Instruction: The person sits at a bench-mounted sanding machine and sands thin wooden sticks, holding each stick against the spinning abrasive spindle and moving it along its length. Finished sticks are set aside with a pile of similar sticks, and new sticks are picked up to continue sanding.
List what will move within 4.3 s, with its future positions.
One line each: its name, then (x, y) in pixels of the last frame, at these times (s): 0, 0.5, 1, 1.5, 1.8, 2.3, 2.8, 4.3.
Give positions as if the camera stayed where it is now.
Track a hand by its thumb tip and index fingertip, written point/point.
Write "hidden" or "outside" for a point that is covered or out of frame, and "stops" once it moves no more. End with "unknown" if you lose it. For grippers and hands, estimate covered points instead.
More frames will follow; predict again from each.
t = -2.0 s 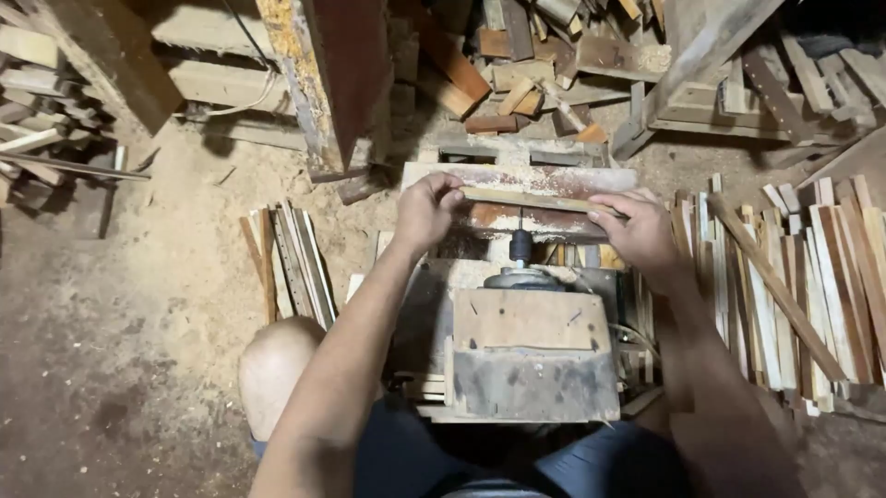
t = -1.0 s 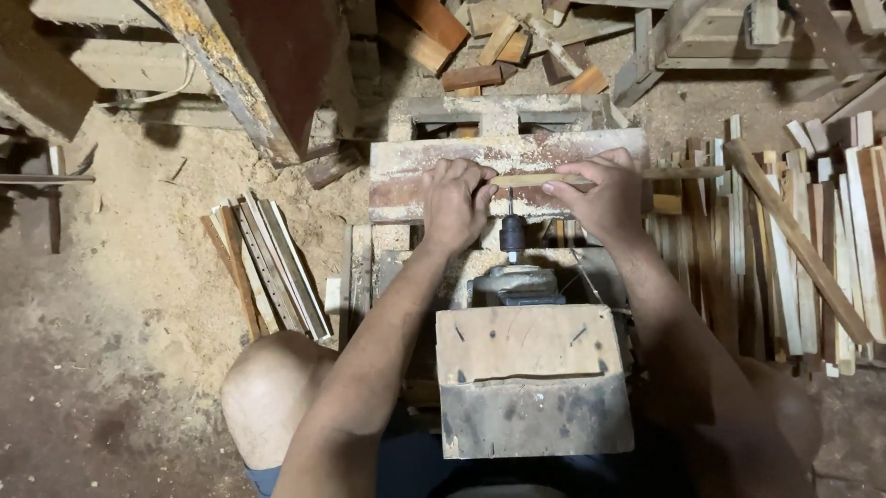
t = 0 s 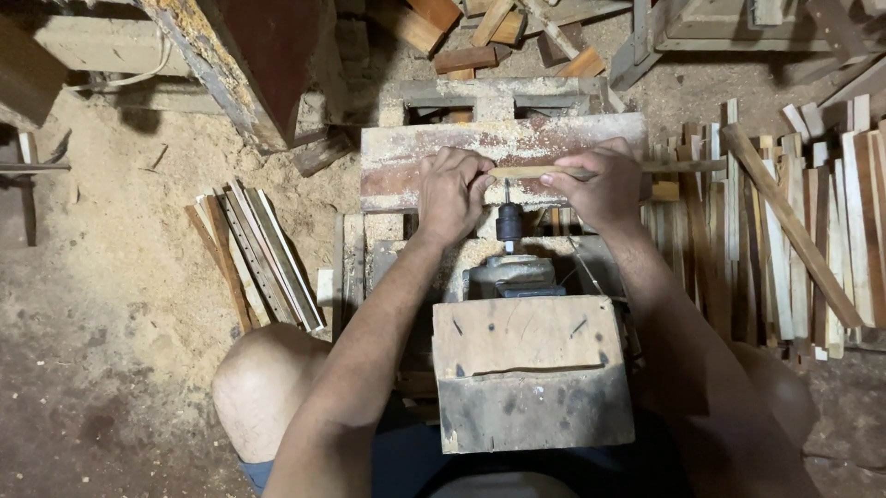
tan wooden stick: (605, 169) (603, 176) (597, 164) (591, 163) (588, 165) (588, 168) (586, 172) (561, 173)
left hand: (493, 177)/(489, 174) (493, 184)/(490, 180) (491, 174)/(488, 163) (496, 174)/(494, 167) (494, 177)/(492, 170) (494, 178)/(492, 172) (495, 181)/(492, 176) (475, 180)/(471, 177)

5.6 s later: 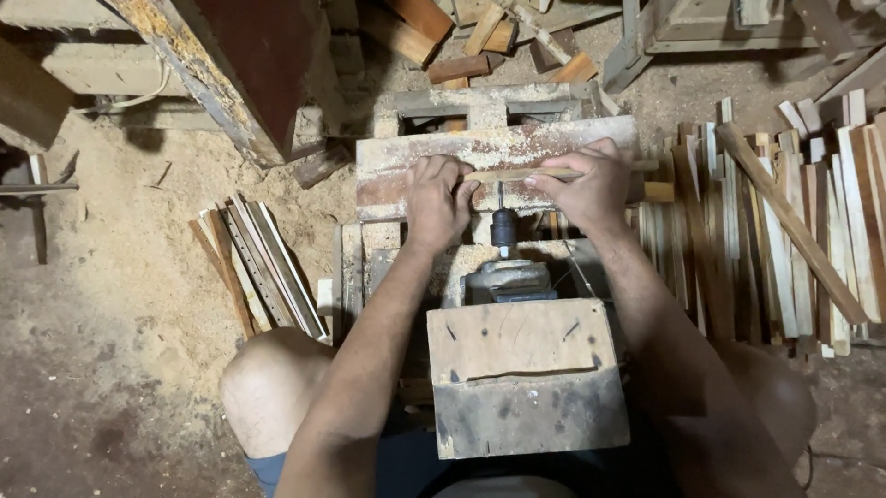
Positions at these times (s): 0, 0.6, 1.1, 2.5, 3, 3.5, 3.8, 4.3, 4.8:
tan wooden stick: (537, 172) (536, 177) (533, 181) (524, 177) (522, 174) (511, 169) stops

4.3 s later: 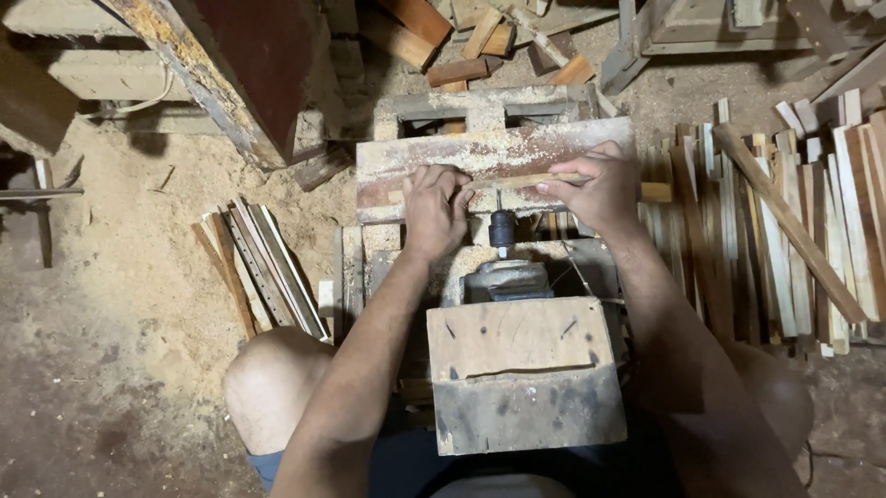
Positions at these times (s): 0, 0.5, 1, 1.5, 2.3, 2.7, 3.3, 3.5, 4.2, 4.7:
tan wooden stick: (509, 181) (507, 179) (491, 177) (491, 180) (478, 178) (469, 180) (471, 186) (473, 191) (457, 178) (457, 182)
right hand: (545, 189)/(555, 171) (545, 185)/(554, 166) (539, 182)/(544, 165) (541, 184)/(547, 168) (534, 183)/(540, 167) (531, 185)/(535, 169) (531, 185)/(535, 173) (531, 192)/(533, 182) (530, 180)/(532, 165) (530, 180)/(533, 168)

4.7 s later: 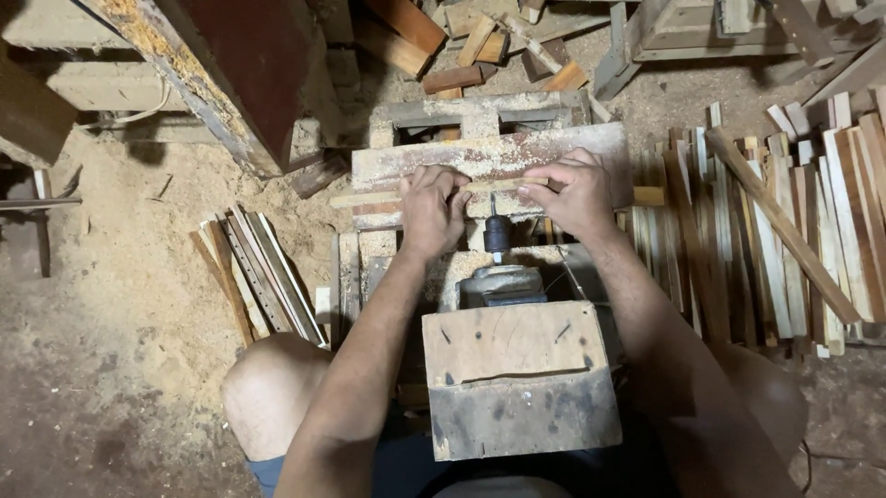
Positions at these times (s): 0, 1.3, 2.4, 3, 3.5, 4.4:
tan wooden stick: (453, 191) (436, 190) (431, 190) (421, 193) stops
right hand: (525, 189)/(528, 176) (520, 189)/(520, 177) (523, 189)/(518, 173) (513, 189)/(509, 177) stops

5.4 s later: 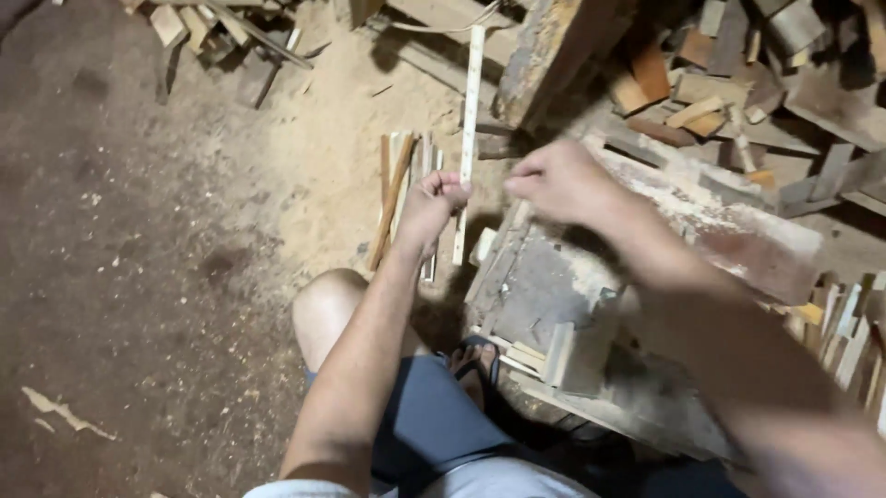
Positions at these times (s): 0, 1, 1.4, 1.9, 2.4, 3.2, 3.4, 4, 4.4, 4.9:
tan wooden stick: (469, 144) (468, 186) stops
left hand: (470, 190)/(462, 184) (427, 197)/(435, 202) (516, 120)/(519, 136) (868, 293)/(835, 260) (822, 349)/(783, 327) (817, 336)/(785, 314) (813, 334)/(784, 312) (780, 324)/(757, 306) (787, 321)/(767, 313) (763, 285)/(753, 281)
right hand: (510, 194)/(510, 187) (424, 235)/(425, 235) (497, 196)/(502, 189) (872, 355)/(870, 332) (678, 378)/(676, 368) (687, 354)/(683, 356) (671, 351)/(677, 351) (716, 376)/(720, 374) (734, 383)/(737, 389) (727, 382)/(731, 383)

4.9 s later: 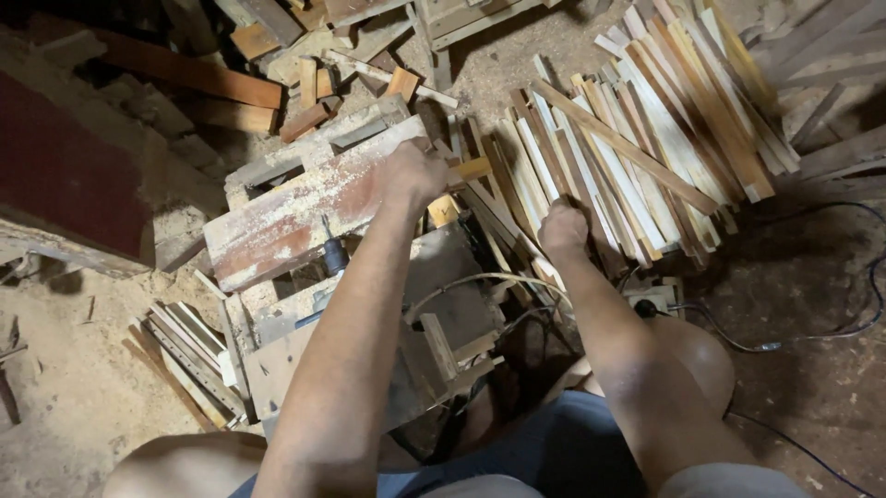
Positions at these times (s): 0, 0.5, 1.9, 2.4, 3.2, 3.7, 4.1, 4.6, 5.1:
pale cream wooden stick: (552, 191) (530, 176) (361, 188) (424, 171) (427, 173) (432, 178) (430, 181) (417, 176) (416, 180)
left hand: (437, 163)/(440, 160) (414, 151)/(407, 141) (300, 218)/(294, 211) (347, 217)/(345, 211) (347, 217)/(346, 215) (348, 221)/(347, 219) (349, 225)/(346, 223) (345, 217)/(342, 209) (344, 220)/(341, 218)
right hand: (546, 218)/(552, 214) (539, 203)/(544, 196) (413, 180)/(406, 167) (385, 202)/(378, 180) (380, 204)/(380, 189) (390, 205)/(391, 192) (394, 207)/(392, 194) (390, 198)/(387, 177) (391, 199)/(390, 184)

